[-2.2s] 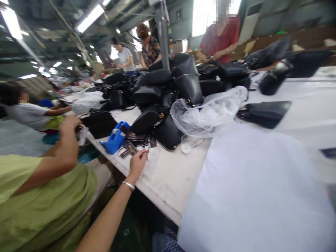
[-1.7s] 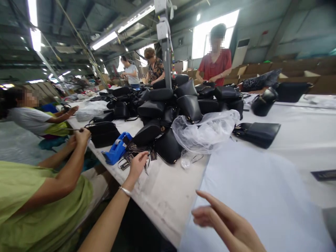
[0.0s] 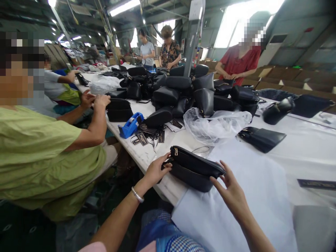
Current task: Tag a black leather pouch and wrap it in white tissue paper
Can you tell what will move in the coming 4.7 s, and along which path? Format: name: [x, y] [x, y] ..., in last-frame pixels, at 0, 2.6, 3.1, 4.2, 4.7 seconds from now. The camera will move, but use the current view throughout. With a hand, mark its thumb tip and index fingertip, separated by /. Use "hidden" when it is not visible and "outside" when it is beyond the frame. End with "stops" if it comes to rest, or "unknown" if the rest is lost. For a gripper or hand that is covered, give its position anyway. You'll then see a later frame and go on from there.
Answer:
black leather pouch with gold zipper: [194, 169] [239, 195] stops
left hand: [171, 168]/[170, 153] [161, 148]/[159, 145] [167, 138]/[166, 136] [208, 206]/[208, 206] [220, 210]/[211, 214]
right hand: [213, 176]/[219, 163] [219, 204]/[216, 191] [189, 190]/[183, 184] [206, 211]/[208, 203] [224, 221]/[219, 214]

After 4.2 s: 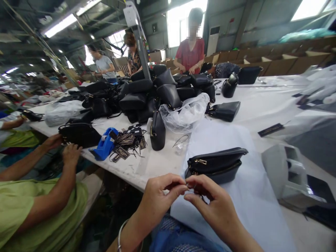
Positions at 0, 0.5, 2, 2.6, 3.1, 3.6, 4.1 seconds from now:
left hand: [186, 187]/[187, 187] [197, 186]/[194, 194] [189, 170]/[186, 164] [191, 168]/[190, 165] unknown
right hand: [186, 192]/[186, 185] [203, 194]/[197, 189] [193, 173]/[191, 172] [195, 175]/[192, 168] [200, 184]/[200, 177] [190, 173]/[188, 169] [194, 171]/[190, 169]

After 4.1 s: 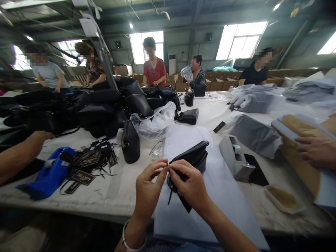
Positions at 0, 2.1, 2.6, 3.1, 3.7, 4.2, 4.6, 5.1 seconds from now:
black leather pouch with gold zipper: [192, 158] hidden [194, 156] [187, 166] [196, 178] [198, 150] [197, 151] [189, 150]
black hang tag with string: [185, 202] hidden hidden [106, 191] [126, 178] [141, 168] [153, 160] [155, 170]

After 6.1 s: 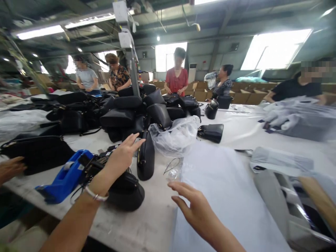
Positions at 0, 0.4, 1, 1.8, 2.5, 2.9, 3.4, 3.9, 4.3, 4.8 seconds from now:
black leather pouch with gold zipper: [146, 157] [153, 158] [235, 227] outside [247, 235] [234, 211] [226, 214] [220, 216] outside [169, 162]
left hand: [129, 149]/[144, 139] [148, 142]/[149, 145] [222, 221]/[225, 213] outside/[220, 246] [182, 192]/[181, 175] [190, 230]/[193, 199] [191, 155]/[193, 149] unknown
right hand: [177, 198]/[169, 187] [196, 216]/[187, 204] outside/[262, 226] outside/[279, 246] [290, 242]/[283, 217] [269, 217]/[262, 198] [282, 222]/[271, 197] [247, 207]/[250, 197] outside/[259, 208] [195, 158]/[181, 166]

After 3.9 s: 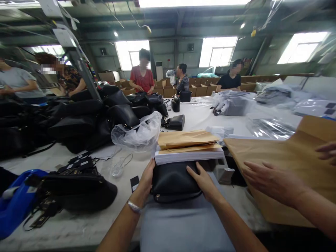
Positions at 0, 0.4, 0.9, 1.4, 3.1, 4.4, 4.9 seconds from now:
black leather pouch with gold zipper: [176, 181] [165, 205] [131, 155] [112, 148] stops
stack of white tissue paper in brown wrapper: [188, 147] [188, 147] [188, 147] [188, 147] [186, 148] hidden [186, 183]
right hand: [188, 167]/[195, 161] [186, 185]/[188, 164] [144, 143]/[137, 153] [157, 162]/[154, 162] unknown

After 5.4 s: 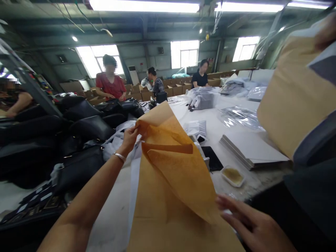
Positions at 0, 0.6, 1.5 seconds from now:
stack of white tissue paper in brown wrapper: [173, 196] [172, 179] [167, 169]
left hand: [142, 126]/[145, 128] [148, 151]/[147, 137] [149, 143]/[149, 140]
right hand: [218, 202]/[213, 182] [181, 151]/[183, 156] [186, 152]/[176, 145]

